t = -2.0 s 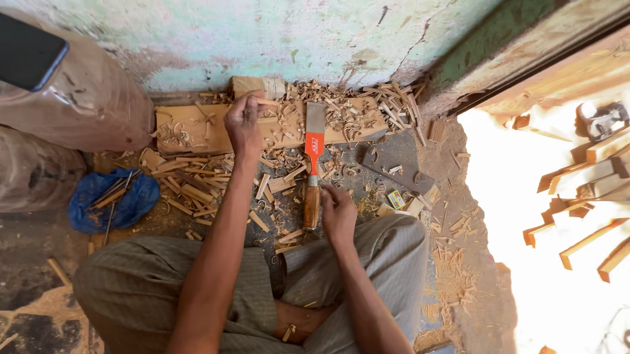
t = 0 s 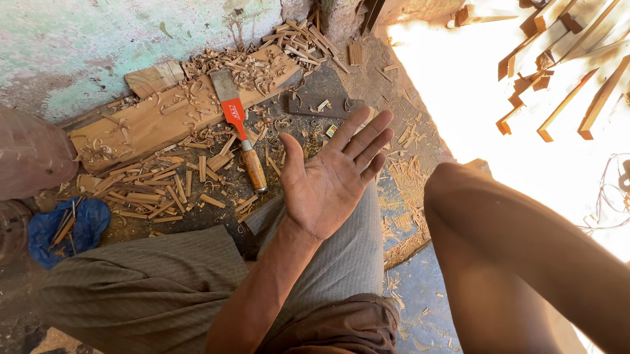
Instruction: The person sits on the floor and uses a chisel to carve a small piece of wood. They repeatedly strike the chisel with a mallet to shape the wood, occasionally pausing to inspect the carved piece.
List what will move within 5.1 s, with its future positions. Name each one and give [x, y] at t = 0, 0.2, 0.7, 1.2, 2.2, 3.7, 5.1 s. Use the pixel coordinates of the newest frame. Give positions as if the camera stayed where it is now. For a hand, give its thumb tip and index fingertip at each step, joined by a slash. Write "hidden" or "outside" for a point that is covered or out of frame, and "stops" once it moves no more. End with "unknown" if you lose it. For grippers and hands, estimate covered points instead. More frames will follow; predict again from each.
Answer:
thin carved wooden peg: hidden hidden [314, 170] [301, 163] hidden hidden hidden
left hand: [278, 132]/[366, 112] [293, 142]/[356, 126] [310, 182]/[304, 163] [292, 178]/[291, 168] outside [210, 183]/[203, 166] [195, 199]/[189, 184]

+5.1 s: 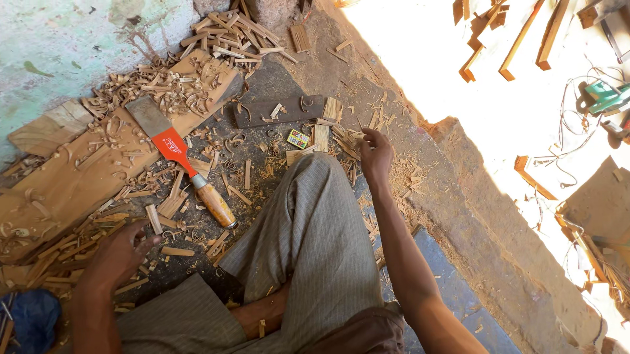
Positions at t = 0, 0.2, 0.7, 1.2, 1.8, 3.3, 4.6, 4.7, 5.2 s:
chisel with orange blade and wooden handle: [185, 164] [185, 164] [185, 164] [185, 164] [185, 164] [185, 164] [177, 165] [157, 180] [162, 195]
thin carved wooden peg: hidden hidden [360, 139] [260, 208] [242, 202] [91, 134] hidden hidden hidden
left hand: [158, 237]/[147, 221] [156, 239]/[146, 222] [161, 230]/[153, 215] [256, 216]/[250, 192] [228, 202]/[226, 182] [104, 146]/[95, 132] [139, 135]/[74, 138] [133, 137]/[72, 135] [136, 135]/[75, 132]
right hand: [359, 141]/[361, 132] [343, 149]/[351, 135] [357, 144]/[350, 148] [278, 214]/[278, 210] [260, 216]/[257, 200] [250, 200]/[248, 197] [231, 203]/[229, 169] [217, 207]/[213, 179] [225, 210]/[223, 193]

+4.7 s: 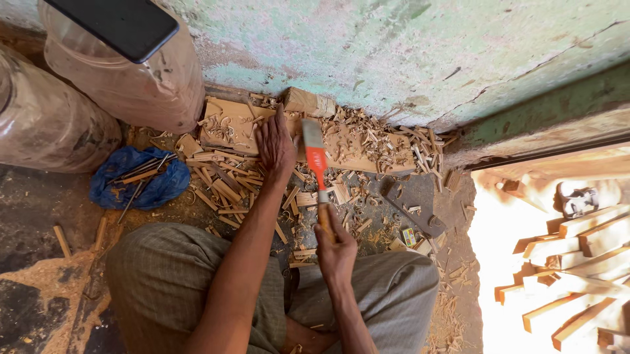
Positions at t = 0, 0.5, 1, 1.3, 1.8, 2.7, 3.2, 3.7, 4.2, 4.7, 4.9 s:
chisel with orange blade and wooden handle: [320, 181] [317, 193] [316, 174] [318, 191] [319, 169] [340, 191] [338, 193] [339, 189] [322, 190] [319, 182] [319, 181]
left hand: [295, 134]/[275, 103] [298, 135]/[280, 104] [289, 132]/[278, 102] [288, 136]/[279, 106] [295, 135]/[285, 101] [298, 137]/[301, 122] [296, 139]/[305, 125] [299, 139]/[302, 123] [299, 138]/[281, 103] stops
right hand: [318, 228]/[330, 208] [326, 237]/[331, 224] [322, 210]/[325, 200] [326, 230]/[328, 217] [327, 205]/[331, 191] [333, 234]/[347, 218] [333, 234]/[346, 219] [334, 233]/[347, 216] [324, 233]/[332, 217] [322, 228]/[328, 211] [321, 224]/[327, 208]

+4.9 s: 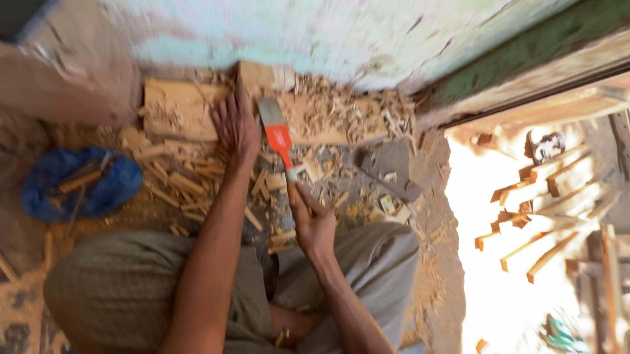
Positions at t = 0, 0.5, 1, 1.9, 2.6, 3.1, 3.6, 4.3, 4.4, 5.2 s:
chisel with orange blade and wooden handle: [286, 159] [287, 158] [307, 178] [292, 168] [288, 156] [291, 166] [287, 163] [326, 167] [322, 169] [312, 163]
thin carved wooden peg: hidden hidden [264, 98] hidden hidden hidden hidden [261, 97] [257, 95] [260, 112]
left hand: [253, 112]/[235, 76] [257, 113]/[240, 80] [264, 117]/[266, 102] [257, 116]/[237, 81] [256, 116]/[234, 78] [247, 115]/[236, 80] [244, 110]/[233, 78] [264, 114]/[260, 99] [254, 114]/[263, 101] [258, 115]/[237, 87]
right hand: [296, 203]/[300, 186] [296, 199]/[301, 182] [310, 223]/[317, 206] [303, 214]/[307, 197] [299, 194]/[304, 180] [299, 201]/[302, 186] [296, 193]/[298, 181] [328, 206]/[332, 189] [325, 208]/[329, 194] [312, 208]/[318, 192]

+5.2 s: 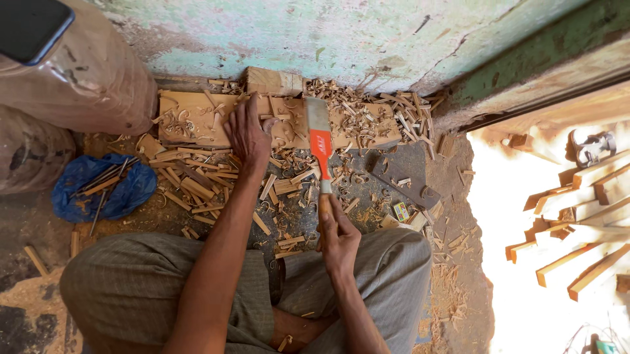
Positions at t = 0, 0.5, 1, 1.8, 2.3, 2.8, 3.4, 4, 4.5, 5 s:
chisel with orange blade and wooden handle: [324, 167] [303, 173] [293, 154] [321, 163] [301, 165] [290, 144] [292, 151] [303, 151] stops
thin carved wooden peg: [275, 117] [270, 119] hidden hidden [280, 109] [307, 167] hidden hidden hidden hidden
left hand: [273, 120]/[252, 94] [270, 121]/[240, 90] [257, 119]/[238, 85] [272, 118]/[266, 92] [271, 89]/[281, 97] [313, 168]/[313, 166] [312, 140]/[313, 136] [233, 155]/[224, 148] [203, 139]/[198, 138] [221, 160]/[217, 160]
right hand: [324, 213]/[330, 197] [316, 215]/[320, 201] [300, 187]/[302, 176] [319, 205]/[328, 185] [292, 204]/[309, 186] [280, 194]/[291, 178] [281, 187]/[295, 170] [296, 191]/[304, 183] [299, 193]/[309, 186] [296, 196]/[312, 184]

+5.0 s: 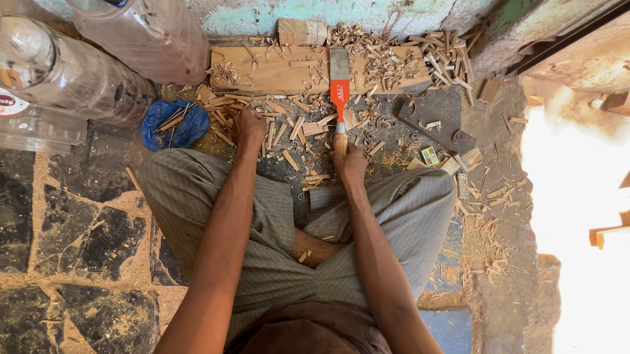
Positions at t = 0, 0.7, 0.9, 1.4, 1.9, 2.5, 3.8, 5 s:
chisel with orange blade and wooden handle: [340, 110] [341, 111] [341, 111] [340, 110] [341, 112] [342, 112] [343, 114] [450, 147]
flat pale wood piece: [296, 128] [296, 128] [297, 124] [303, 109] [303, 102] [302, 98] [324, 131] [324, 122]
left hand: [266, 119]/[263, 119] [299, 135]/[289, 130] [293, 132]/[288, 129] [305, 122]/[301, 118] [304, 117]/[301, 101] [302, 111]/[303, 103] [324, 127]/[327, 124] [342, 133]/[342, 126]
right hand: [333, 153]/[350, 144] [332, 153]/[344, 147] [332, 153]/[344, 148] [333, 153]/[343, 149] [333, 154]/[344, 148] [335, 154]/[347, 147] [337, 148]/[347, 136] [512, 125]/[536, 113]

